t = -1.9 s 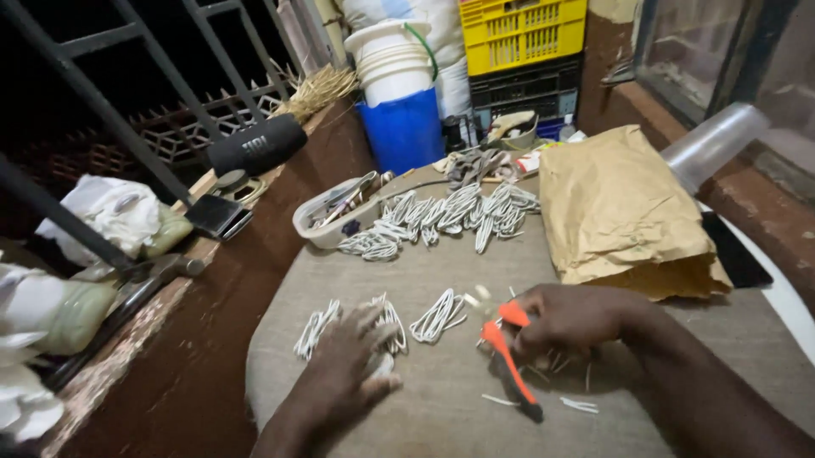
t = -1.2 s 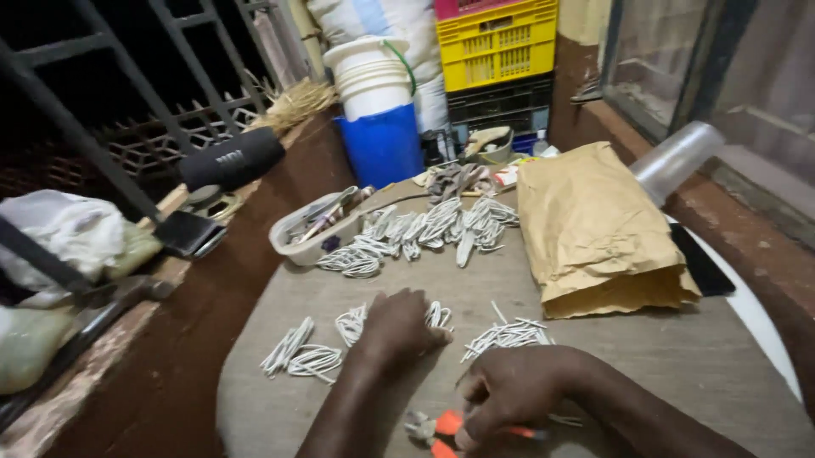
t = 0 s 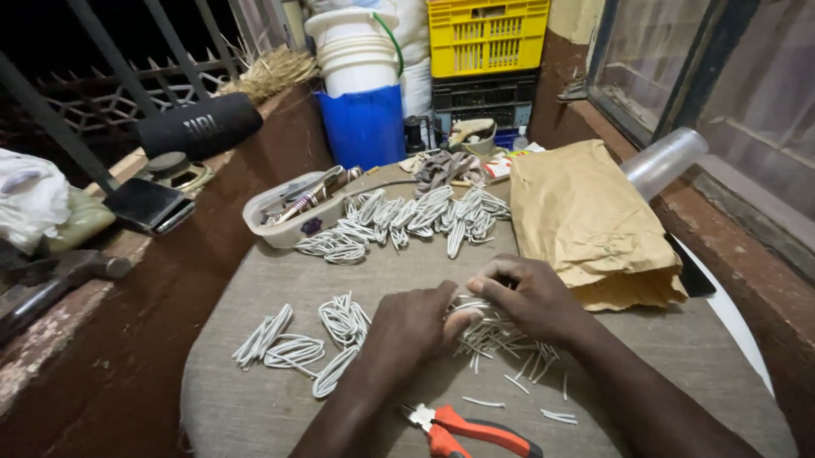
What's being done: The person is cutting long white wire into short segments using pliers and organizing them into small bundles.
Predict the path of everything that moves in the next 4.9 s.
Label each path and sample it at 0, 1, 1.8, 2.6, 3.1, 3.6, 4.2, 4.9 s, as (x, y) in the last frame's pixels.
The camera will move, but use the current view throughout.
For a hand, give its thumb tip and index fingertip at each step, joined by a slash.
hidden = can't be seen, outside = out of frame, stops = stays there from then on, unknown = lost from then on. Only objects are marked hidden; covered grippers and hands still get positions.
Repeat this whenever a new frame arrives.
long coiled white wire: (466, 307) (495, 312) (459, 301) (448, 302) (444, 301) (456, 337) (493, 327) (497, 327)
left hand: (473, 317)/(452, 304) (510, 333)/(491, 291) (494, 306)/(446, 290) (479, 299)/(449, 315) (476, 298)/(439, 315) (468, 282)/(480, 299) (509, 348)/(511, 286) (512, 344)/(473, 324)
right hand: (472, 283)/(476, 297) (499, 241)/(498, 280) (505, 244)/(487, 270) (479, 286)/(471, 267) (475, 281)/(475, 273) (491, 257)/(478, 257) (549, 217)/(528, 207) (602, 202)/(574, 222)

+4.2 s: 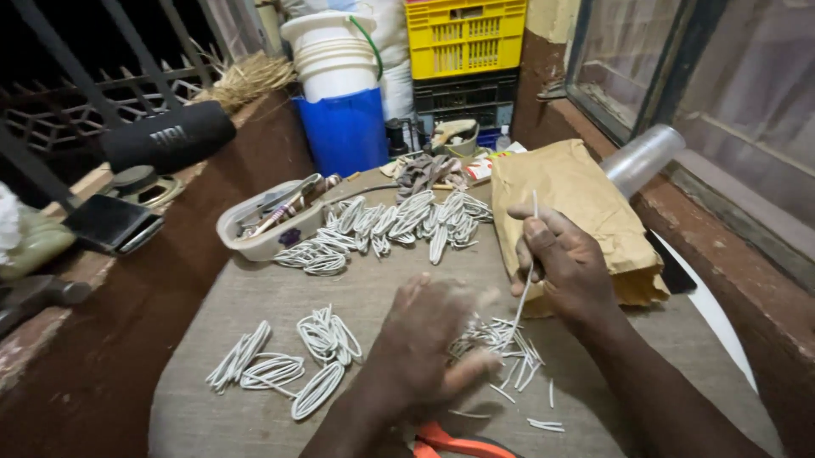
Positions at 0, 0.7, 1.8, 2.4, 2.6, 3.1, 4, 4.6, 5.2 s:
long coiled white wire: (478, 337) (482, 336) (428, 300) (430, 303) (441, 322) (377, 307) (476, 348) (414, 291) (428, 300)
left hand: (494, 359)/(494, 294) (499, 352)/(459, 333) (458, 306)/(403, 308) (465, 310)/(410, 307) (465, 329)/(424, 326) (341, 258)/(361, 261) (480, 384)/(469, 346) (450, 313)/(406, 292) (464, 307)/(414, 297)
right hand: (530, 222)/(509, 211) (583, 204)/(556, 225) (577, 207)/(536, 252) (587, 207)/(547, 253) (565, 211)/(532, 246) (536, 227)/(506, 237) (581, 196)/(548, 202) (624, 202)/(557, 212) (555, 218)/(497, 249)

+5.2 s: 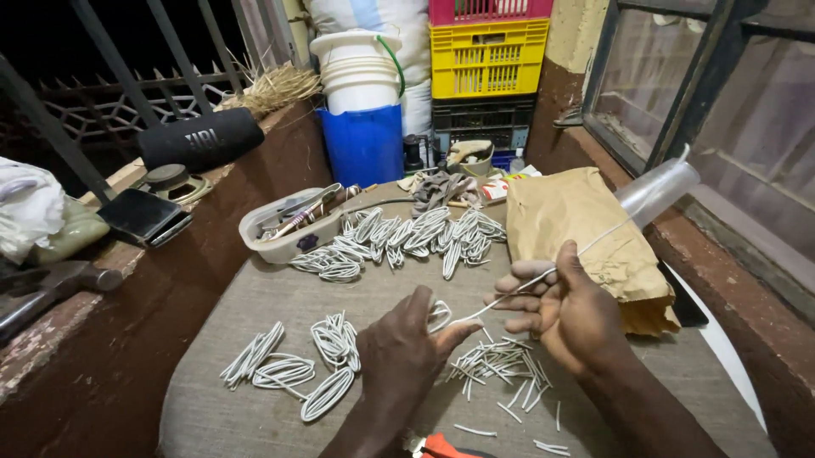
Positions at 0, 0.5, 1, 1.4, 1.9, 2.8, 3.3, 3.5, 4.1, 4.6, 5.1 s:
long coiled white wire: (442, 317) (439, 325) (476, 359) (494, 372) (494, 377) (507, 374) (486, 416) (485, 403) (487, 379) (536, 399) (547, 406)
left hand: (476, 326)/(428, 312) (474, 343)/(429, 325) (517, 380)/(478, 362) (531, 395)/(475, 391) (526, 395)/(483, 403) (548, 387)/(502, 399) (523, 364)/(492, 398) (500, 340)/(490, 373) (457, 309)/(472, 328) (550, 438)/(513, 395) (557, 433)/(513, 409)
right hand: (572, 245)/(512, 271) (594, 234)/(537, 249) (744, 220)/(689, 261) (764, 218)/(693, 252) (762, 218)/(689, 253) (795, 221)/(708, 260) (584, 239)/(550, 251) (597, 232)/(566, 245) (602, 235)/(564, 244) (604, 231)/(560, 245) (622, 229)/(582, 242)

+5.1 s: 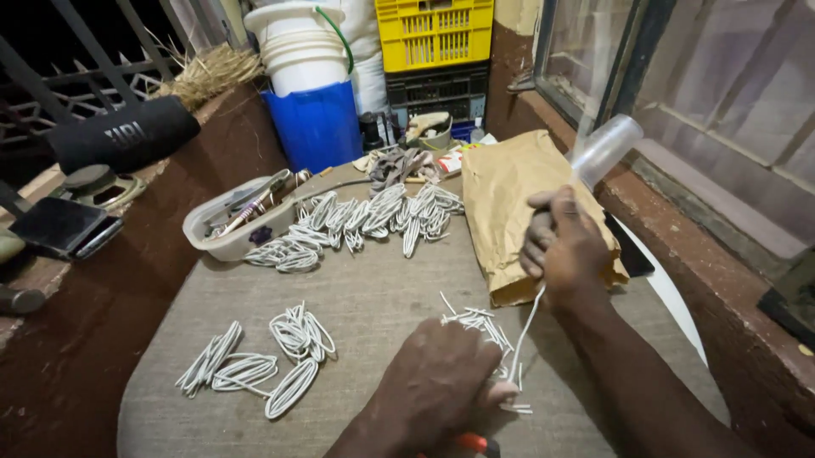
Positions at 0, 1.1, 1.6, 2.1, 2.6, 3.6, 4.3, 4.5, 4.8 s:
long coiled white wire: (507, 369) (422, 308) (429, 322) (408, 333) (342, 312) (398, 276) (423, 334) (368, 282) (303, 270)
left hand: (519, 393)/(478, 375) (445, 311)/(409, 311) (443, 332)/(415, 321) (421, 337)/(382, 353) (358, 314)/(329, 314) (373, 303)/(384, 288) (412, 363)/(399, 374) (340, 315)/(351, 294) (284, 291)/(300, 264)
right hand: (567, 189)/(531, 206) (537, 209)/(489, 254) (564, 200)/(512, 221) (671, 182)/(614, 206) (612, 181)/(599, 173) (651, 188)/(603, 182) (650, 173)/(611, 178) (620, 172)/(570, 190) (538, 212)/(514, 230)

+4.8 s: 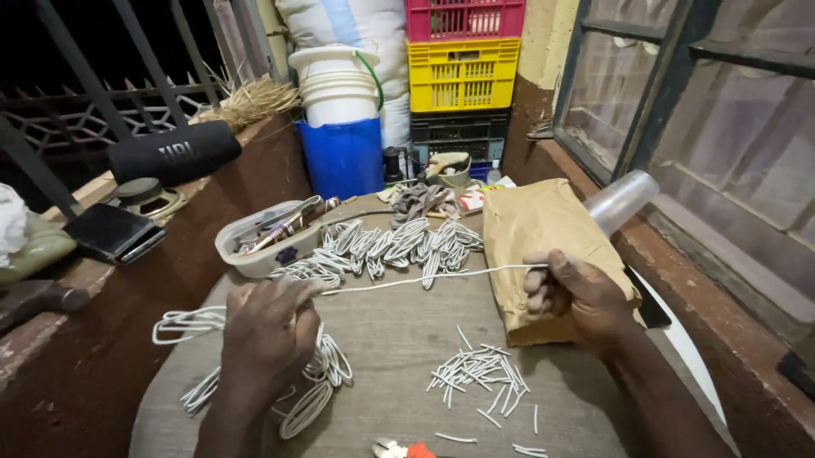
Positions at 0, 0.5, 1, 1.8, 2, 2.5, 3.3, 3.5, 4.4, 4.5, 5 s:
long coiled white wire: (326, 293) (350, 299) (376, 308) (380, 311) (391, 314) (402, 321) (399, 327) (396, 328) (264, 329) (263, 336) (320, 346)
left hand: (307, 312)/(324, 287) (345, 311)/(347, 294) (368, 323)/(370, 302) (375, 327)/(376, 307) (385, 329)/(385, 307) (391, 336)/(389, 330) (388, 339)/(385, 341) (388, 340)/(389, 338) (395, 326)/(392, 312) (404, 332)/(400, 304) (445, 347)/(446, 341)
right hand: (555, 254)/(529, 269) (587, 242)/(530, 251) (615, 243)/(570, 247) (594, 239)/(559, 234) (519, 263)/(510, 254) (500, 277)/(516, 270) (495, 276)/(514, 269) (493, 277)/(512, 270) (478, 302)/(455, 298) (461, 317)/(444, 312) (489, 345)/(471, 301)

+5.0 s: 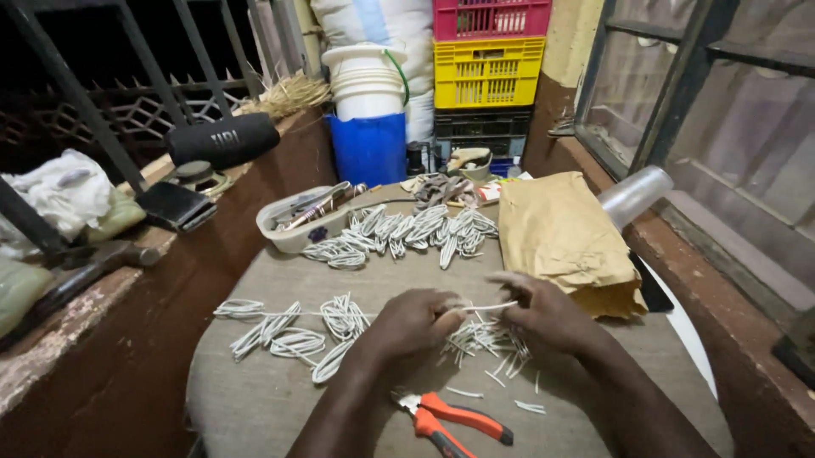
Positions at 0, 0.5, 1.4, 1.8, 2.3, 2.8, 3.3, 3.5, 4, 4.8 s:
orange-handled cutting pliers: (437, 412) (437, 412) (572, 356) (561, 340) (542, 330) (524, 322) (490, 296) (493, 302) (500, 312) (488, 324)
long coiled white wire: (350, 314) (349, 311) (366, 311) (367, 307) (363, 309) (361, 307) (334, 303) (320, 303) (309, 351) (317, 339)
left hand: (461, 320)/(462, 316) (475, 316)/(477, 305) (492, 315)/(491, 307) (487, 304)/(496, 296) (490, 306)/(491, 299) (488, 301)/(488, 296) (467, 282)/(468, 276) (470, 287)/(472, 277) (472, 299)/(474, 288) (457, 313)/(460, 287)
right hand: (502, 323)/(487, 283) (480, 448)/(505, 375) (547, 379)/(553, 350) (547, 358)/(545, 331) (535, 356)/(541, 328) (511, 342)/(527, 317) (466, 307)/(472, 305) (472, 313)/(477, 307) (475, 318)/(473, 302) (465, 345)/(472, 364)

